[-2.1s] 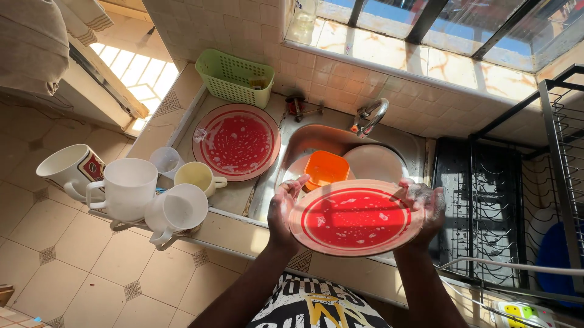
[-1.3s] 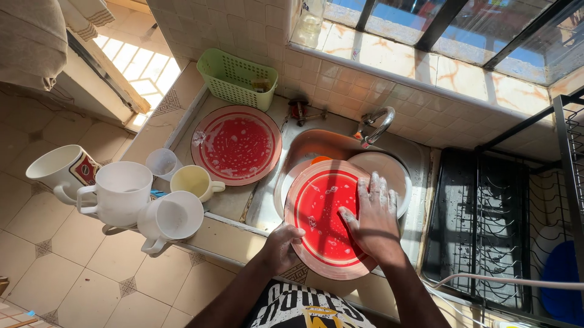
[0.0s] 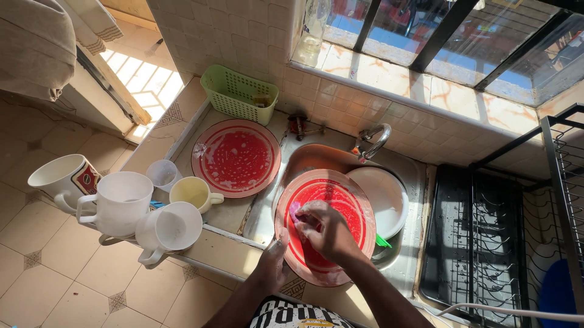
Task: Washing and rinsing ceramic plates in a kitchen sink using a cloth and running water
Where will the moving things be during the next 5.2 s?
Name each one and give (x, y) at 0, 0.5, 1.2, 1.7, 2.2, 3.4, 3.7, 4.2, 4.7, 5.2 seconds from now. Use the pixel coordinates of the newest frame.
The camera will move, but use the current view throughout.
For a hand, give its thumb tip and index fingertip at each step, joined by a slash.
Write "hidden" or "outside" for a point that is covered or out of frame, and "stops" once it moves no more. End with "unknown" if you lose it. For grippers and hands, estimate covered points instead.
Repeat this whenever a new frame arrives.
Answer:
red plate with pink rim: (325, 227) (317, 218) (318, 227) (310, 224) (315, 233) (279, 185) (268, 173) (255, 162) (251, 161) (249, 160)
pink dishcloth: (297, 212) (346, 210) (283, 246) (342, 220) (278, 208) (360, 230) (359, 234) (360, 239) (359, 241) (364, 243)
left hand: (290, 261)/(291, 229) (280, 252)/(273, 210) (265, 220)/(300, 236) (278, 253)/(265, 216) (270, 230)/(288, 221) (235, 202)/(247, 195) (240, 195)/(247, 190) (238, 186)/(243, 177) (233, 184)/(239, 177) (232, 185)/(236, 182)
right hand: (300, 226)/(298, 218) (346, 217)/(347, 211) (294, 255)/(280, 243) (349, 231)/(341, 230) (286, 221)/(278, 208) (366, 230)/(362, 219) (365, 235)/(361, 221) (368, 239)/(359, 228) (367, 242)/(358, 229) (372, 246)/(364, 235)

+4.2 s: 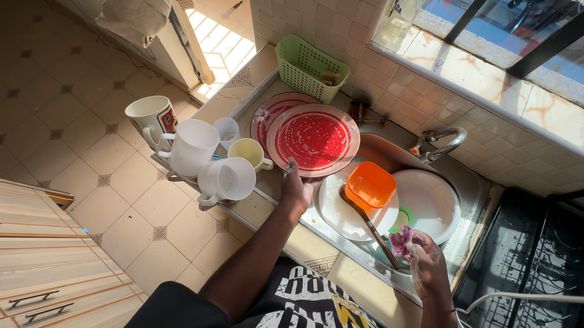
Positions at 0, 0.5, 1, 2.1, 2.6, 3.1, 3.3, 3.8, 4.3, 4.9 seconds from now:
red plate with pink rim: (313, 139) (309, 138) (307, 136) (302, 132) (296, 129) stops
pink dishcloth: (401, 241) (399, 243) (403, 246) (401, 248) (398, 248) (395, 246) (394, 246) (404, 246) (387, 253) (384, 242)
left hand: (292, 158)/(297, 151) (288, 156)/(293, 151) (286, 156)/(289, 155) (294, 161)/(293, 153) (286, 159)/(289, 147) (289, 173)/(292, 159) (284, 162)/(290, 156) (302, 174)/(308, 169) (362, 169)/(360, 167) (355, 168)/(334, 170)
right hand: (410, 243)/(402, 230) (408, 245)/(401, 230) (410, 252)/(404, 238) (414, 249)/(411, 237) (411, 249)/(409, 239) (407, 249)/(407, 241) (405, 249)/(407, 241) (411, 243)/(412, 234) (390, 239)/(390, 237) (387, 229)/(393, 229)

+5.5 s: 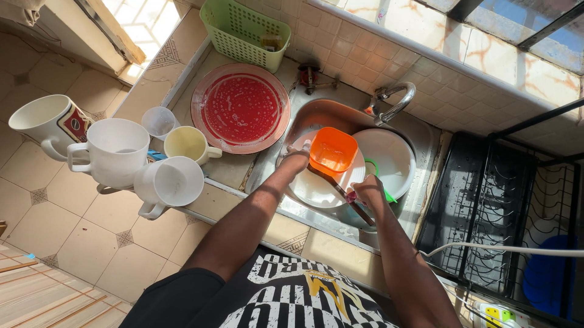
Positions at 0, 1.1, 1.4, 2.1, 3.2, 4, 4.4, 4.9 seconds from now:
pink dishcloth: (351, 194) (366, 193) (384, 194) (415, 209) (386, 194) (358, 141) (367, 152) (358, 163)
white plate with ribbed rim: (325, 171) (349, 171) (366, 172) (387, 172) (345, 171) (347, 169) (354, 177) (352, 172)
orange plastic container: (333, 151) (321, 149) (319, 148) (319, 149) (314, 135) stops
left hand: (311, 143)/(287, 149) (303, 164)/(296, 155) (308, 162)/(297, 150) (312, 145)/(308, 143) (322, 176)/(305, 163) (316, 180)/(314, 171) (322, 185)/(322, 174) (317, 181)/(318, 170)
right hand: (354, 186)/(361, 186) (371, 176)/(371, 180) (396, 177)/(391, 177) (429, 193)/(425, 189) (388, 195)/(391, 182) (368, 175)/(362, 168) (358, 154)/(366, 150) (354, 184)/(352, 171)

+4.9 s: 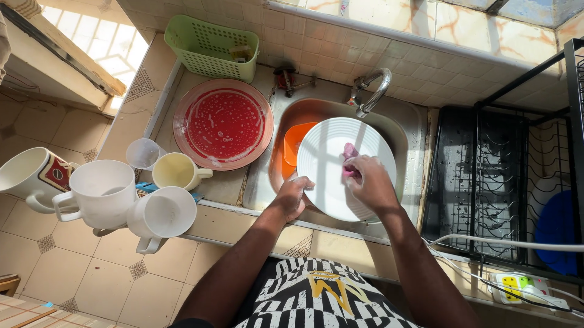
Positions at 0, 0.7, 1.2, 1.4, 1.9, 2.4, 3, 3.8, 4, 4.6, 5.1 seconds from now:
pink dishcloth: (349, 161) (322, 169) (360, 144) (319, 175) (371, 142) (337, 136) (318, 149) (323, 150) (323, 152) (322, 157) (321, 182)
white plate with ribbed rim: (347, 169) (340, 158) (350, 170) (345, 170) (351, 172) (349, 174) (350, 177) (355, 179) (356, 183) (355, 183) (357, 188)
left hand: (313, 186)/(312, 174) (313, 188)/(311, 174) (313, 197)/(314, 178) (311, 195)/(312, 177) (318, 193)/(320, 174) (320, 196)/(319, 179) (322, 198)/(322, 182) (321, 200)/(322, 180) (321, 203)/(323, 178) (316, 203)/(319, 179) (318, 201)/(325, 183)
right hand: (350, 181)/(346, 169) (326, 170)/(326, 159) (362, 156)/(366, 148) (323, 185)/(324, 174) (376, 151)/(378, 145) (336, 144)/(340, 137) (318, 154)/(323, 141) (324, 154)/(322, 150) (321, 160)/(324, 155) (321, 163)/(321, 159) (322, 185)/(320, 182)

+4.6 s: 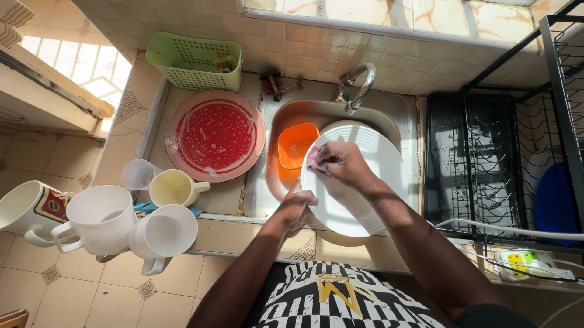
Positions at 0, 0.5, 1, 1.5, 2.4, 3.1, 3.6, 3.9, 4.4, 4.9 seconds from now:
pink dishcloth: (316, 159) (317, 183) (324, 163) (320, 188) (315, 201) (375, 144) (311, 176) (335, 181) (320, 184) (337, 148)
white plate with ribbed rim: (352, 180) (354, 185) (356, 184) (350, 176) (352, 177) (361, 191) (354, 177) (346, 167) (345, 169) (352, 179)
left hand: (316, 204)/(315, 181) (317, 202)/(322, 184) (312, 199)/(316, 184) (306, 189)/(309, 185) (309, 178)/(309, 181) (331, 180)/(325, 183) (338, 172)/(323, 172) (326, 179)/(306, 171) (321, 192)/(314, 179) (327, 199)/(313, 178)
right hand: (316, 165)/(315, 161) (320, 186)/(317, 184) (323, 165)/(322, 162) (316, 192)/(314, 191) (319, 204)/(318, 202) (380, 151)/(382, 148) (316, 188)/(316, 161) (334, 187)/(337, 180) (321, 190)/(320, 185) (345, 155)/(338, 149)

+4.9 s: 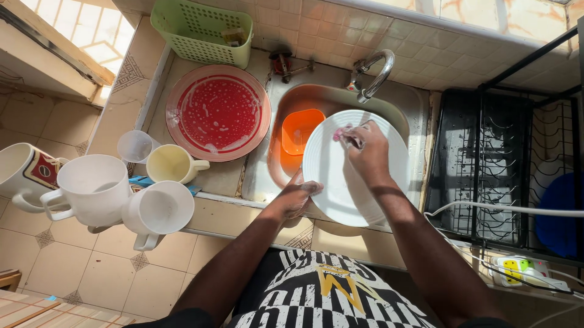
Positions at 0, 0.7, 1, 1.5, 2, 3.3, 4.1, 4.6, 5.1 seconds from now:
pink dishcloth: (342, 135) (342, 139) (325, 147) (336, 128) (308, 157) (330, 172) (336, 146) (343, 189) (351, 158)
white plate with ribbed rim: (355, 168) (355, 173) (353, 169) (359, 172) (357, 161) (349, 157) (357, 173) (350, 155) (356, 162)
left hand: (327, 186)/(314, 164) (330, 186)/(317, 164) (327, 188)/(322, 166) (335, 183)/(333, 176) (313, 159)/(322, 153) (323, 176)/(317, 155) (330, 189)/(328, 169) (314, 182)/(311, 161) (319, 187)/(318, 163)
right hand: (350, 142)/(344, 136) (346, 142)/(345, 140) (328, 151)/(327, 149) (340, 139)/(340, 128) (313, 163)/(313, 157) (325, 177)/(330, 173) (333, 150)/(341, 147) (343, 194)/(347, 192) (349, 162)/(357, 159)

